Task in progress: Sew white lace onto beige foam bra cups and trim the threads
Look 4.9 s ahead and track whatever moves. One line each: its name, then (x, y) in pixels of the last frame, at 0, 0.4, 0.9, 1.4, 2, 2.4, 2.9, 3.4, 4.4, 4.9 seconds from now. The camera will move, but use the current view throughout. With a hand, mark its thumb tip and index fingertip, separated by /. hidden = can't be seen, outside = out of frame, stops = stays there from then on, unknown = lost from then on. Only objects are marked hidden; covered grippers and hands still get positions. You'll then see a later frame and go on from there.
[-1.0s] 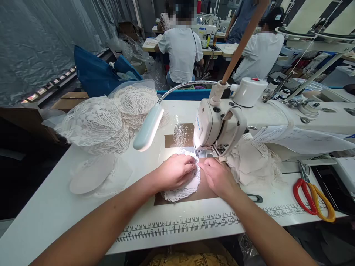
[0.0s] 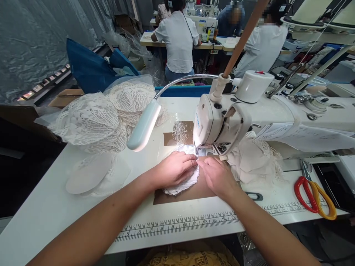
beige foam bra cup with white lace: (181, 169) (182, 164) (180, 157) (180, 155) (179, 154) (179, 154) (179, 156) (179, 156) (179, 152) (179, 149)
left hand: (193, 172)/(198, 166) (192, 166)/(198, 161) (189, 161)/(195, 156) (190, 171)/(195, 163) (189, 167)/(197, 162) (190, 167)/(193, 165) (193, 169)/(197, 162) (192, 168)/(194, 165) (192, 169)/(195, 163) (191, 165)/(195, 159)

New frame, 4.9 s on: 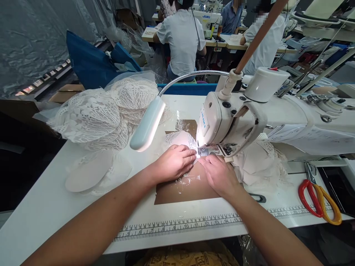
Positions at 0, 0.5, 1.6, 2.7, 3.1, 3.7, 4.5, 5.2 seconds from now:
beige foam bra cup with white lace: (181, 149) (177, 142) (165, 136) stops
beige foam bra cup with white lace: (90, 171) (90, 171) (90, 184) (196, 190) (195, 187) (185, 176) (183, 175) (183, 170)
left hand: (193, 165)/(198, 159) (189, 155)/(193, 148) (83, 180)/(76, 180) (200, 174)/(197, 173) (198, 173)/(200, 163) (192, 168)/(198, 157) (196, 173)/(198, 167) (193, 165)/(198, 165)
right hand: (209, 167)/(199, 161) (207, 166)/(199, 163) (208, 169)/(200, 166) (205, 173)/(205, 178) (204, 172)/(200, 163) (204, 167)/(200, 160) (211, 168)/(199, 165) (210, 167)/(199, 161)

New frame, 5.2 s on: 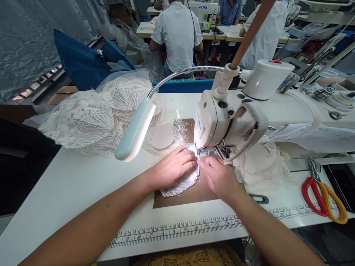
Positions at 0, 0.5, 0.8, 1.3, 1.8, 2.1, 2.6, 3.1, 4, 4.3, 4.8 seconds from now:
beige foam bra cup with white lace: (181, 172) (179, 171) (181, 168) (181, 162) (180, 158) (180, 157) (180, 157) (179, 159) (178, 155) (177, 153) (178, 158)
left hand: (191, 167)/(197, 166) (193, 167)/(197, 164) (194, 165)/(199, 160) (191, 162)/(200, 156) (189, 168)/(194, 158) (190, 174)/(196, 167) (193, 171)/(198, 159) (194, 173)/(198, 161) (191, 165)/(199, 160) (193, 161)/(197, 156) (192, 170)/(190, 153)

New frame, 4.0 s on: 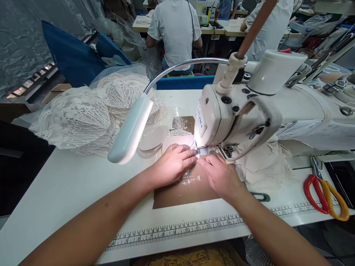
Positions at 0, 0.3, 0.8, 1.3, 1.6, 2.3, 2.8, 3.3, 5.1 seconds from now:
beige foam bra cup with white lace: (178, 154) (177, 152) (177, 157) (181, 166) (182, 166) (181, 163) (180, 154) (175, 147) (179, 207)
small dark thread snips: (260, 197) (260, 197) (260, 197) (260, 197) (260, 197) (260, 197) (260, 197) (260, 197) (200, 184)
left hand: (191, 164)/(199, 159) (193, 160)/(198, 155) (192, 169)/(191, 152) (199, 178)/(199, 171) (197, 175)/(202, 169) (195, 172)/(201, 168) (188, 162)/(198, 158) (184, 155)/(193, 148) (184, 186)/(191, 164)
right hand: (211, 167)/(199, 160) (211, 167)/(198, 157) (213, 166)/(202, 158) (213, 177)/(205, 177) (213, 179)/(208, 182) (213, 178)/(205, 179) (210, 170)/(199, 164) (207, 169)/(197, 159) (193, 182)/(195, 183)

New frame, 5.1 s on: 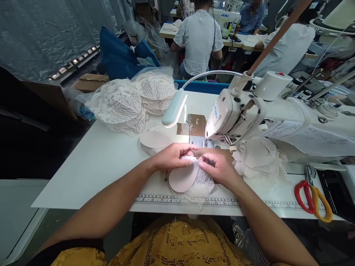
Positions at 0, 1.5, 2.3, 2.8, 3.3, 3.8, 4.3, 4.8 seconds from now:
small dark thread snips: (207, 160) (205, 163) (209, 161) (210, 161) (211, 160) (208, 164) (207, 164) (205, 171)
left hand: (193, 163)/(200, 150) (199, 165)/(191, 170) (181, 162)/(188, 154) (177, 163)/(177, 159) (200, 166)/(196, 168) (201, 168)/(198, 172) (202, 168)/(195, 173) (184, 143)/(185, 135)
right hand: (200, 163)/(201, 165) (200, 165)/(197, 162) (202, 163)/(198, 161) (204, 164)/(202, 166) (204, 163)/(202, 161) (203, 167)/(200, 164) (202, 165)/(199, 165) (201, 171)/(194, 165)

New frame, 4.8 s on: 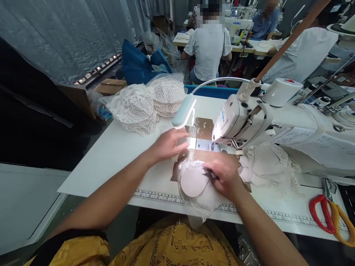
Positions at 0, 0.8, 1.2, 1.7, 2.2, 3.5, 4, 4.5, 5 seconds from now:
beige foam bra cup with white lace: (173, 137) (175, 162) (178, 160) (175, 156) (175, 156) (181, 166) (185, 176) (186, 180) (184, 181)
beige foam bra cup with white lace: (196, 181) (221, 189) (218, 187) (206, 192) (205, 192) (226, 192) stops
small dark thread snips: (210, 173) (225, 163) (224, 174) (229, 180) (217, 175) (217, 167) (207, 162) (209, 165) (206, 166)
left hand: (190, 144)/(192, 137) (186, 153)/(185, 149) (189, 157)/(190, 156) (212, 179)/(208, 181) (211, 178)/(212, 181) (190, 150)/(187, 153) (198, 166)/(199, 159) (200, 166)/(199, 171) (200, 170)/(196, 173)
right hand: (206, 173)/(200, 167) (219, 163)/(213, 158) (222, 176)/(229, 184) (217, 181)/(217, 173) (218, 179)/(209, 171) (211, 170)/(207, 161) (200, 165)/(201, 170) (205, 167)/(201, 163) (201, 168)/(200, 168)

